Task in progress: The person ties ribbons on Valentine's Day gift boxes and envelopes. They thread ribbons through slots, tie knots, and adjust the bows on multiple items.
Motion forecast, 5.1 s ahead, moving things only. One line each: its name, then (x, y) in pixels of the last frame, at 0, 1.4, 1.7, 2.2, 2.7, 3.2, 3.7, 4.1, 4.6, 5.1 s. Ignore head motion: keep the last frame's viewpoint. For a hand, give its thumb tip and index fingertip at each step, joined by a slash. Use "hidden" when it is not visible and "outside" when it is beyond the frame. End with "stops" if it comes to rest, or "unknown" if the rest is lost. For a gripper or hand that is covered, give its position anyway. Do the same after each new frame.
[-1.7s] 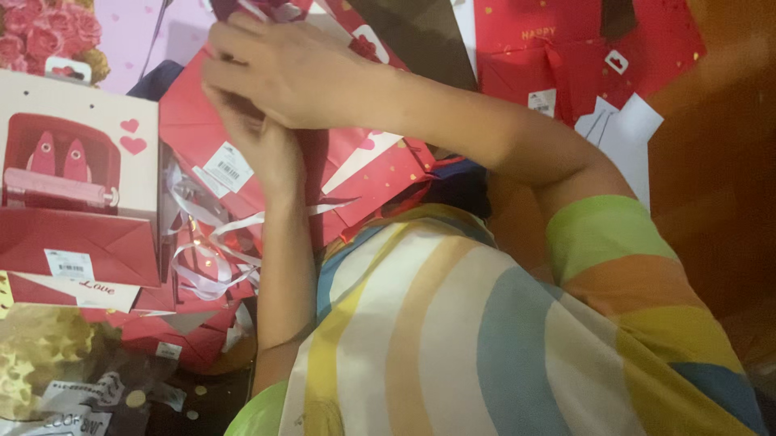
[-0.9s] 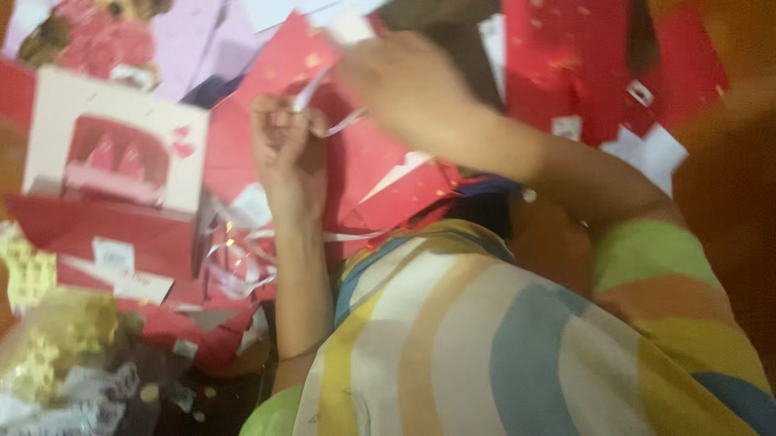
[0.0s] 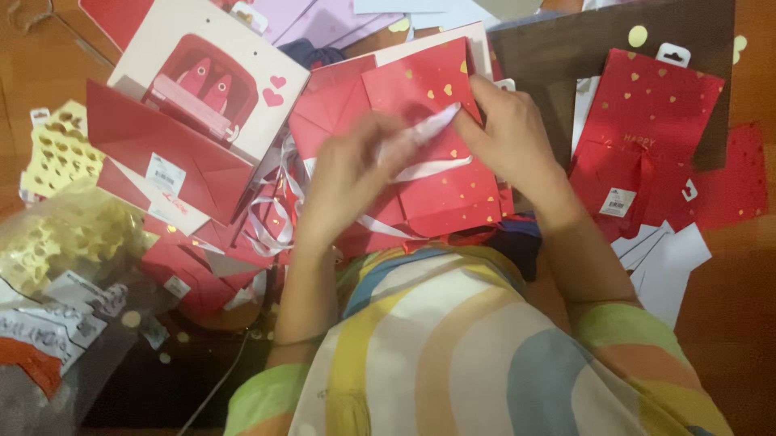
red Valentine's gift bag with gold hearts: (394, 127) (392, 135) (390, 136) (391, 135) (389, 136) (390, 136) (392, 134) (391, 125) (378, 105) (379, 106)
white ribbon handle: (424, 151) (420, 172) (420, 171) (419, 172) (417, 174) (411, 186) (411, 179) (447, 160) (356, 159) (350, 154)
left hand: (415, 150)/(412, 137) (437, 120)/(436, 99) (439, 123)/(443, 96) (437, 122)/(441, 94) (436, 122)/(440, 96) (424, 122)/(443, 90) (423, 120)/(437, 77) (465, 166)/(445, 133) (449, 133)/(436, 132) (441, 139)/(433, 129)
right hand: (452, 109)/(469, 97) (465, 114)/(462, 111) (466, 111)/(466, 108) (462, 107)/(462, 104) (465, 111)/(464, 105) (456, 110)/(459, 107) (459, 97)/(463, 96) (472, 88)/(472, 88) (471, 124)/(460, 109) (464, 135)/(460, 123)

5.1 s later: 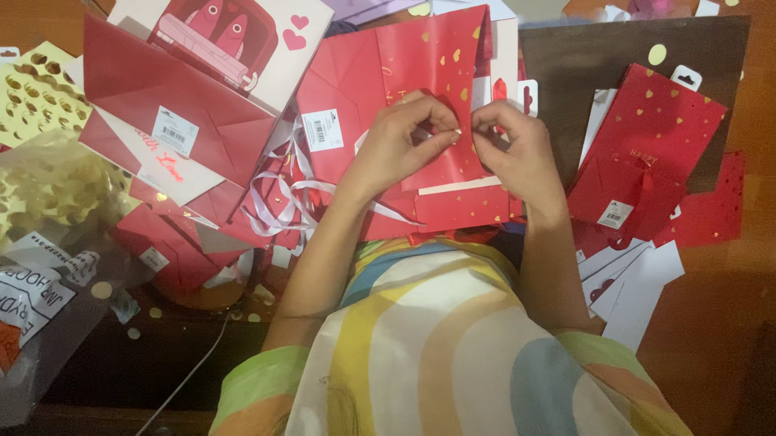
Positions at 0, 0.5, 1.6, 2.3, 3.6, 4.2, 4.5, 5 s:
red Valentine's gift bag with gold hearts: (394, 97) (394, 97) (396, 103) (396, 100) (536, 154) (492, 145) (484, 146) (452, 153)
white ribbon handle: (363, 143) (361, 143) (362, 144) (362, 145) (380, 231) stops
left hand: (455, 137)/(449, 126) (453, 138)/(454, 124) (451, 144)/(473, 111) (436, 138)/(466, 97) (460, 207)/(448, 83) (432, 193)/(364, 68) (415, 188)/(352, 67) (351, 167)/(305, 50)
right hand: (474, 136)/(472, 123) (482, 134)/(481, 129) (481, 137)/(485, 132) (479, 133)/(483, 125) (525, 131)/(515, 115) (454, 109)/(441, 94) (445, 124)/(431, 111) (494, 127)/(483, 112)

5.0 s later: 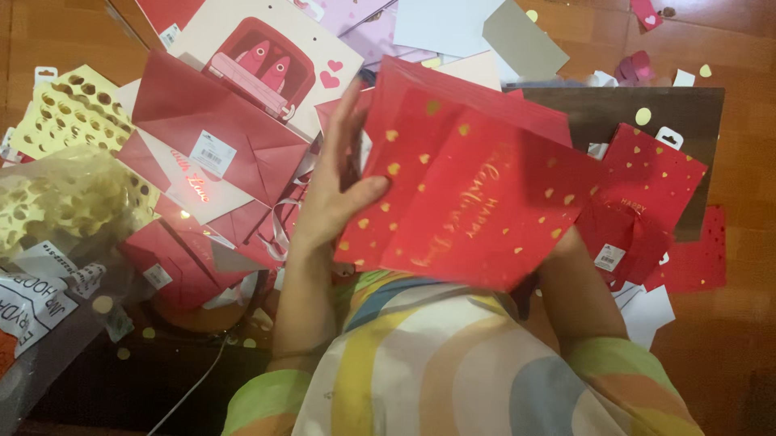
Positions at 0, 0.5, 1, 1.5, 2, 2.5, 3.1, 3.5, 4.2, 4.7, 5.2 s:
red Valentine's gift bag with gold hearts: (467, 182) (449, 161) (433, 158) (492, 180) (423, 120) (413, 120) (411, 117) (416, 119) (402, 123) stops
white ribbon handle: hidden hidden hidden hidden (498, 110) (498, 110) (493, 97) (478, 101) (431, 79) (436, 86) (434, 89)
white cardboard insert: hidden (638, 184) (480, 159) (697, 169) (540, 42) (519, 47) stops
left hand: (388, 183)/(351, 84) (405, 163)/(346, 80) (409, 155)/(356, 79) (360, 193)/(399, 182) (330, 184)/(373, 172) (478, 138)/(471, 123) (498, 124)/(492, 120) (453, 136)/(450, 136) (478, 151)/(466, 141) (467, 155)/(454, 153) (465, 158)/(451, 154)
right hand: (501, 163)/(491, 150) (669, 177)/(677, 156) (484, 151)/(494, 127) (722, 159)/(712, 117) (584, 33)/(584, 12) (574, 33)/(567, 12) (488, 148)/(503, 118) (488, 142)/(495, 120) (497, 161)/(494, 132) (486, 160)/(485, 137) (485, 154)/(485, 148)

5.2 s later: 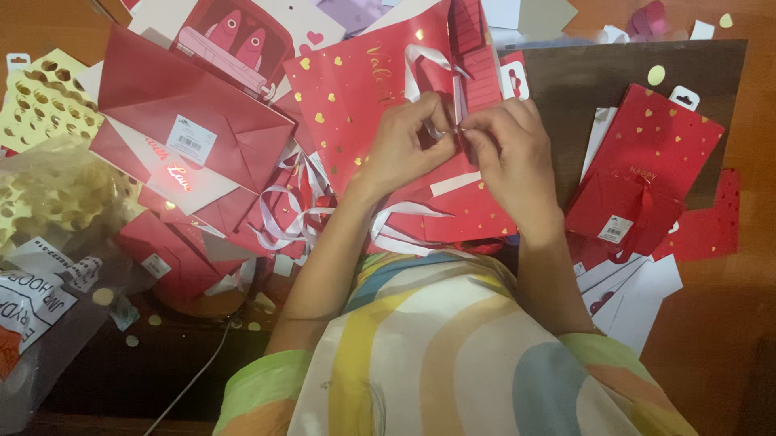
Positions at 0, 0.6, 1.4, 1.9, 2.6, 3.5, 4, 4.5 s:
red Valentine's gift bag with gold hearts: (382, 103) (387, 107) (374, 115) (374, 115) (380, 119) (492, 56) (477, 140) (237, 88)
white ribbon handle: (416, 61) (440, 51) (427, 156) (429, 158) (431, 166) (455, 189) (432, 195) (432, 195)
left hand: (452, 136)/(436, 133) (449, 99)/(434, 55) (430, 94)/(421, 94) (430, 94)/(422, 93) (422, 101)/(407, 107) (438, 148)/(439, 143) (351, 86)/(340, 63) (83, 164)/(144, 138)
right hand: (472, 132)/(472, 125) (480, 132)/(491, 100) (455, 97)/(454, 71) (455, 93)/(451, 79) (447, 88)/(451, 81) (579, 82)/(595, 71) (602, 172)/(614, 131) (387, 86)/(381, 13)

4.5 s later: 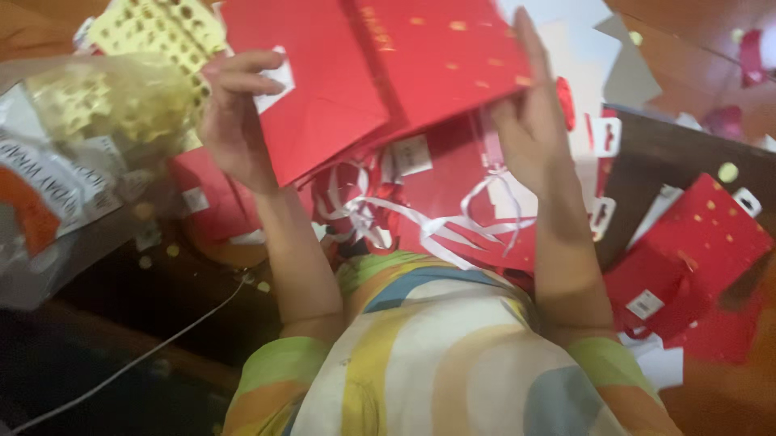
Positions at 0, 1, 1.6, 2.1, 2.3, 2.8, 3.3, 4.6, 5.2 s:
red Valentine's gift bag with gold hearts: (370, 67) (331, 58) stops
cream gift bag with pink fish tin picture: (485, 139) (499, 130) (502, 135) (508, 135) (508, 128) (503, 128) (497, 125) (487, 128) (495, 128)
red ribbon handle: (565, 103) (581, 125) (602, 138) (549, 107) (548, 105) (548, 106) (544, 116) (541, 159) (533, 122)
left hand: (221, 95)/(277, 87) (578, 118)/(584, 102) (590, 117)/(579, 105) (583, 172)/(585, 147) (577, 162)/(573, 154) (569, 161)/(564, 156) (545, 176)/(534, 170) (542, 175)/(523, 166) (543, 125)/(540, 120)
right hand: (502, 104)/(525, 37) (604, 140)/(617, 116) (578, 153)/(600, 135) (628, 154)/(631, 129) (618, 154)/(620, 131) (605, 175)/(597, 156) (565, 180)/(565, 158) (571, 166)/(571, 158) (552, 163)/(558, 157)

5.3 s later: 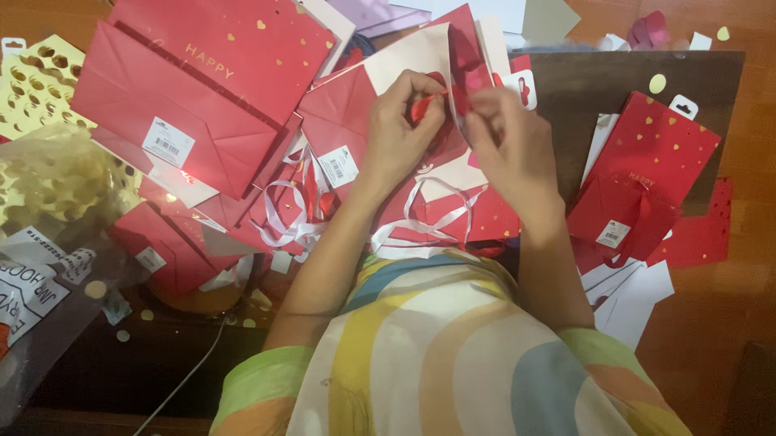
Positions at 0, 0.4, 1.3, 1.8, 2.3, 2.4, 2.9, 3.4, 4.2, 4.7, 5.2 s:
cream gift bag with pink fish tin picture: (398, 109) (401, 112) (403, 109) (402, 110) (401, 109) (400, 114) (438, 106) (441, 108) (440, 112) stops
red ribbon handle: (423, 107) (432, 119) (428, 113) (421, 115) (419, 127) (431, 146) (459, 178) stops
left hand: (438, 101)/(436, 98) (404, 107)/(403, 102) (425, 114)/(429, 93) (428, 104)/(431, 98) (432, 118)/(439, 111) (438, 144)/(452, 131) (404, 102)/(416, 64) (423, 91)/(423, 50) (448, 70)/(432, 65) (447, 71)/(429, 62) (445, 76)/(429, 65)
right hand: (466, 122)/(473, 101) (465, 109)/(462, 85) (451, 100)/(452, 89) (462, 90)/(454, 84) (471, 90)/(470, 73) (478, 91)/(479, 76) (515, 83)/(519, 67) (462, 110)/(443, 100) (452, 114)/(449, 104) (449, 114)/(450, 107) (466, 102)/(471, 100)

